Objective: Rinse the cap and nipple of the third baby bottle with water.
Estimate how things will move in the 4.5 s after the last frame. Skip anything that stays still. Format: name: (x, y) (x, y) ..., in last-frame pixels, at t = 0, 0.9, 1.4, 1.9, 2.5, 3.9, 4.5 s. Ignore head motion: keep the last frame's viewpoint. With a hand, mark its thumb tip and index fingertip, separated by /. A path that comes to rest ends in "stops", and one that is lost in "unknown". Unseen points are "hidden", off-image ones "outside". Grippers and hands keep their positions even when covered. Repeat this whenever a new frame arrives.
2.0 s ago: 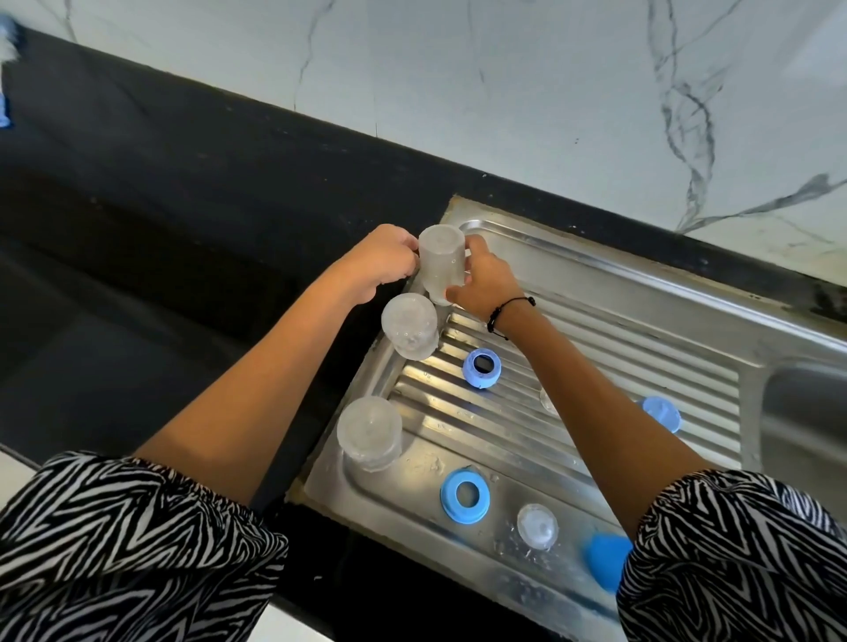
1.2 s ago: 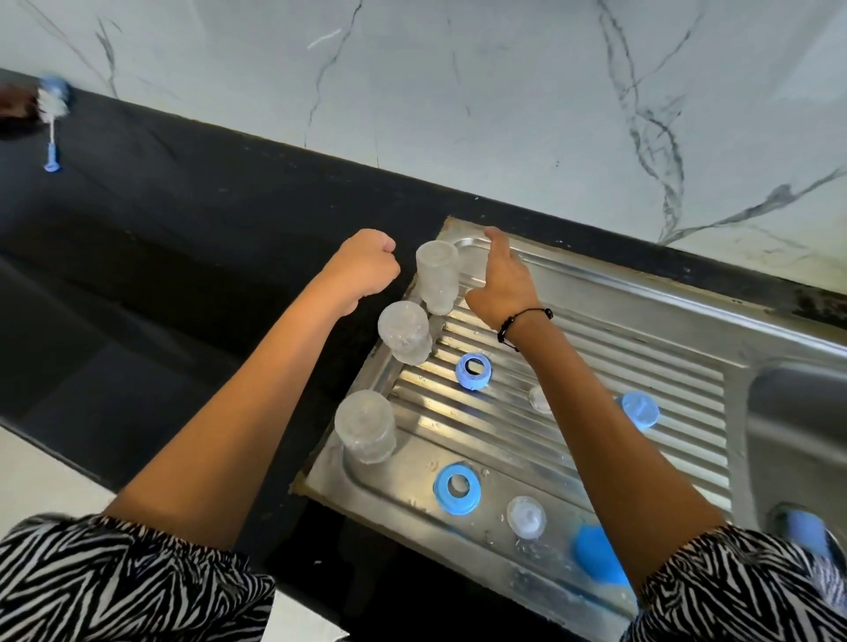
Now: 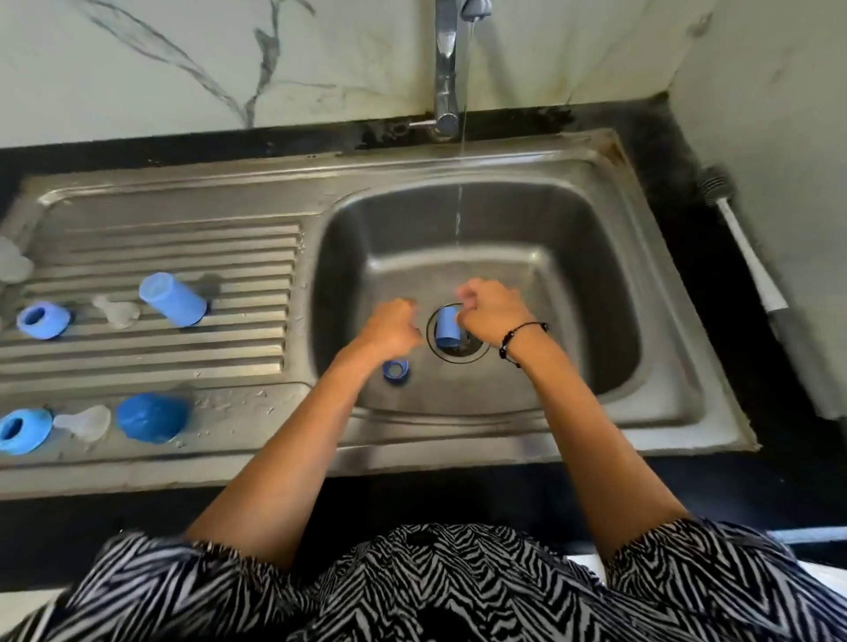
periwinkle bottle collar ring: (396, 369) (448, 232) (464, 171) (453, 167) (460, 176) (460, 147) (447, 133)
left hand: (406, 332)/(414, 317) (454, 219)/(458, 226) (453, 171)/(471, 165) (440, 181)/(451, 170) (454, 186)/(465, 174) (440, 199)/(452, 174) (435, 164)/(434, 122)
right hand: (466, 312)/(457, 295) (451, 241)/(442, 205) (464, 184)/(461, 151) (452, 184)/(456, 183) (467, 186)/(456, 188) (453, 160)/(459, 173) (458, 128)/(439, 105)

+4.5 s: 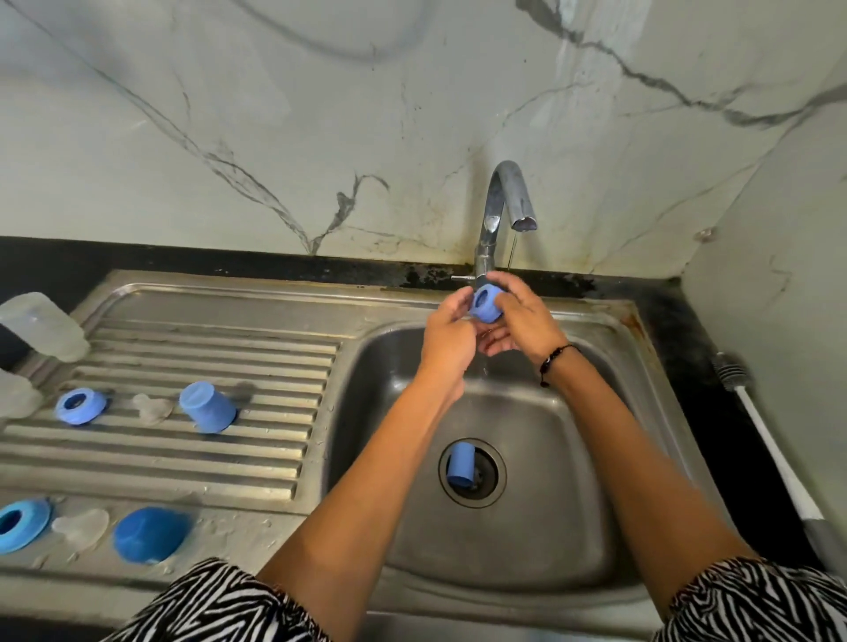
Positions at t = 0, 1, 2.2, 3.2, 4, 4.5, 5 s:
periwinkle bottle collar ring: (487, 302) (194, 332) (134, 349) stops
small clear bottle nipple: hidden hidden hidden hidden (491, 336) (493, 314) (492, 320)
left hand: (473, 326)/(477, 290) (150, 353)/(160, 336) (162, 370)/(184, 333) (447, 452)/(459, 448) (492, 345)/(490, 324) (482, 299)/(481, 305) (481, 324)/(486, 302)
right hand: (497, 298)/(482, 277) (183, 345)/(189, 323) (211, 360)/(218, 345) (471, 476)/(476, 459) (494, 335)/(483, 342) (491, 312)/(478, 325) (482, 332)/(484, 305)

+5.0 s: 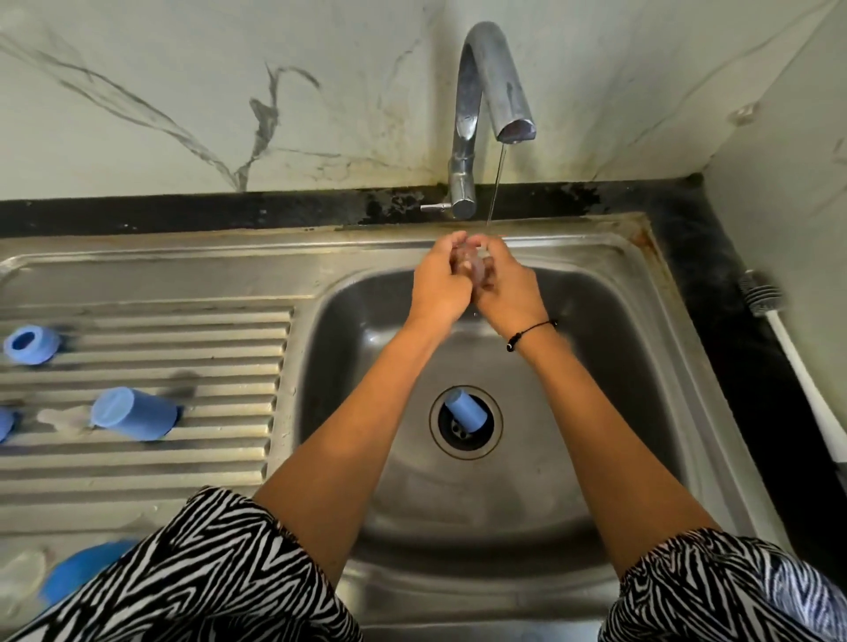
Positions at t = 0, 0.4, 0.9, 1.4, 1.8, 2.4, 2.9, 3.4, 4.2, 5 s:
periwinkle bottle cap: (464, 410) (464, 410) (464, 410) (464, 410) (464, 410) (464, 410) (464, 410) (464, 410) (464, 410) (467, 312)
small clear bottle nipple: (476, 259) (489, 251) (479, 260) (473, 260) (472, 295) (308, 379) (102, 331) (100, 331) (106, 337) (106, 337)
left hand: (463, 266)/(467, 236) (454, 256)/(467, 256) (447, 273)/(463, 268) (475, 278)/(485, 286) (456, 300)/(466, 293) (273, 396)/(288, 369) (45, 365)/(58, 349) (33, 347)/(46, 340) (420, 431)/(436, 422) (457, 309)/(459, 309)
right hand: (465, 277)/(465, 242) (468, 257)/(484, 235) (463, 263)/(481, 248) (466, 225)/(469, 252) (472, 255)/(452, 288) (315, 387)/(313, 388) (103, 343)/(110, 322) (110, 341)/(110, 309) (458, 414)/(454, 410) (464, 303)/(459, 299)

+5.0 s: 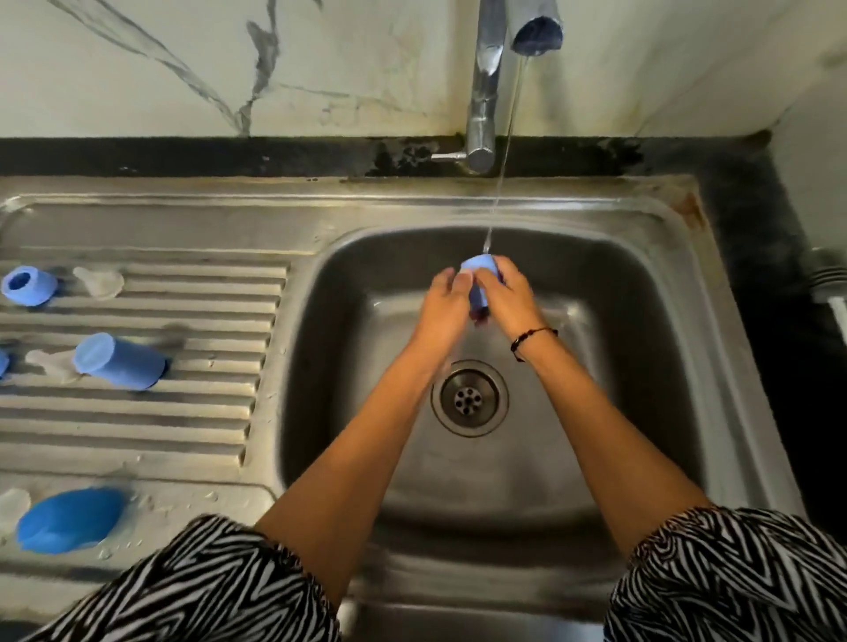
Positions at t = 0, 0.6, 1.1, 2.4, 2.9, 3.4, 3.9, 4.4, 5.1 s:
periwinkle bottle cap: (479, 281) (482, 220) (486, 181) (497, 198) (484, 236) (491, 196) (499, 199) (487, 223) (491, 204)
left hand: (465, 274)/(468, 275) (458, 203)/(480, 211) (451, 254)/(479, 260) (448, 274)/(464, 271) (450, 284)/(465, 282) (453, 277)/(469, 274) (458, 286)/(472, 284) (463, 294)/(479, 291) (464, 305)/(482, 303)
right hand: (475, 269)/(469, 264) (455, 205)/(490, 196) (450, 196)/(486, 146) (467, 221)/(493, 179) (464, 225)/(489, 195) (473, 213)/(497, 178) (517, 174)/(472, 216) (465, 214)/(499, 196) (465, 204)/(505, 169)

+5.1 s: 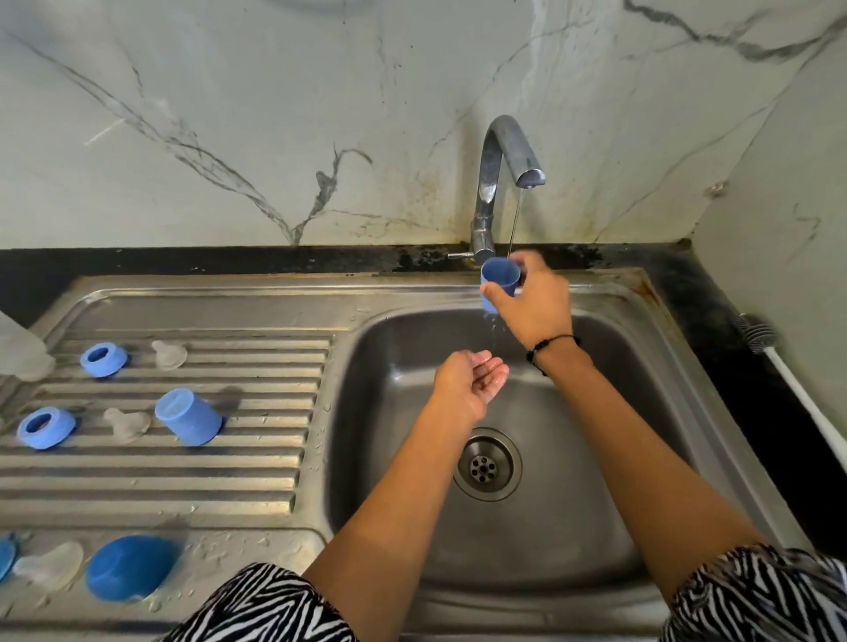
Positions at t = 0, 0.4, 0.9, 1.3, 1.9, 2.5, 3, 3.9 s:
periwinkle bottle cap: (499, 283) (511, 281) (473, 309) (428, 352) (228, 335) (221, 342) stops
left hand: (482, 363)/(497, 360) (480, 359)/(499, 355) (476, 362)/(488, 350) (407, 390)/(419, 352) (191, 357)/(206, 338) (161, 345)/(181, 329) (309, 352)/(328, 329) (487, 306)/(503, 297)
right hand: (482, 283)/(508, 259) (493, 296)/(516, 270) (476, 319)/(488, 282) (431, 383)/(428, 330) (217, 358)/(238, 320) (217, 358)/(236, 322) (375, 361)/(369, 345) (472, 265)/(450, 248)

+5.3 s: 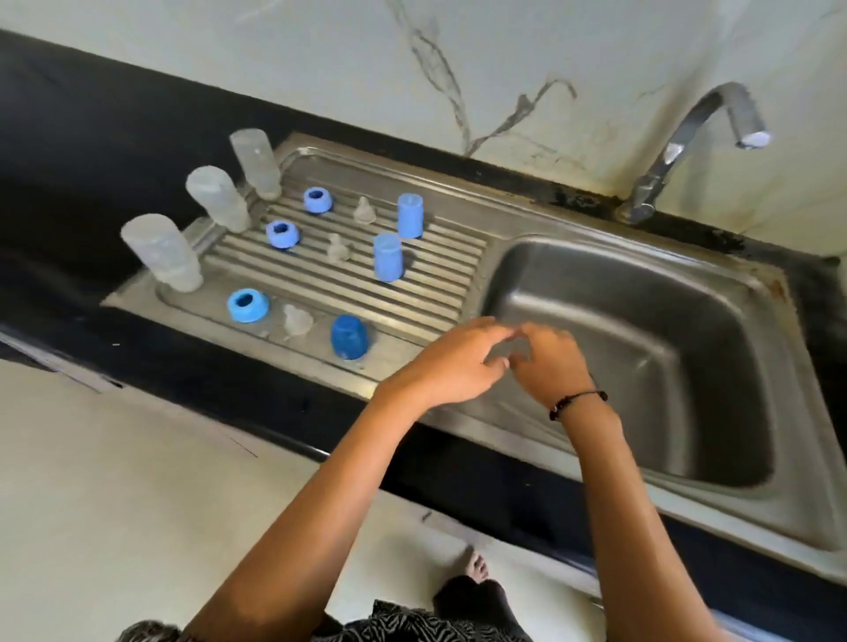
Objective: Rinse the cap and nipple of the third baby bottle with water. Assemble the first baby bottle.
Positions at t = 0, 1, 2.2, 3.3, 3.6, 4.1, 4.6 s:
wide clear baby bottle: (161, 252) (180, 267) (193, 56) (245, 280) (245, 290) stops
sky-blue bottle collar ring: (247, 304) (232, 300) (255, 167) (251, 276) (203, 215) (238, 194) (256, 125)
wide clear bottle nipple: (296, 319) (296, 319) (296, 319) (296, 319) (296, 319) (284, 321) (324, 239)
left hand: (511, 350)/(523, 315) (160, 250)/(192, 226) outside/(155, 48) (164, 281)/(212, 227) (146, 181)/(190, 150) (218, 185)/(234, 191) (245, 108)/(267, 126)
right hand: (517, 350)/(506, 330) (227, 288)/(236, 278) (214, 165)/(240, 156) (226, 271)/(242, 264) (188, 214)/(208, 203) (276, 313)/(293, 303) (308, 201)/(307, 207)

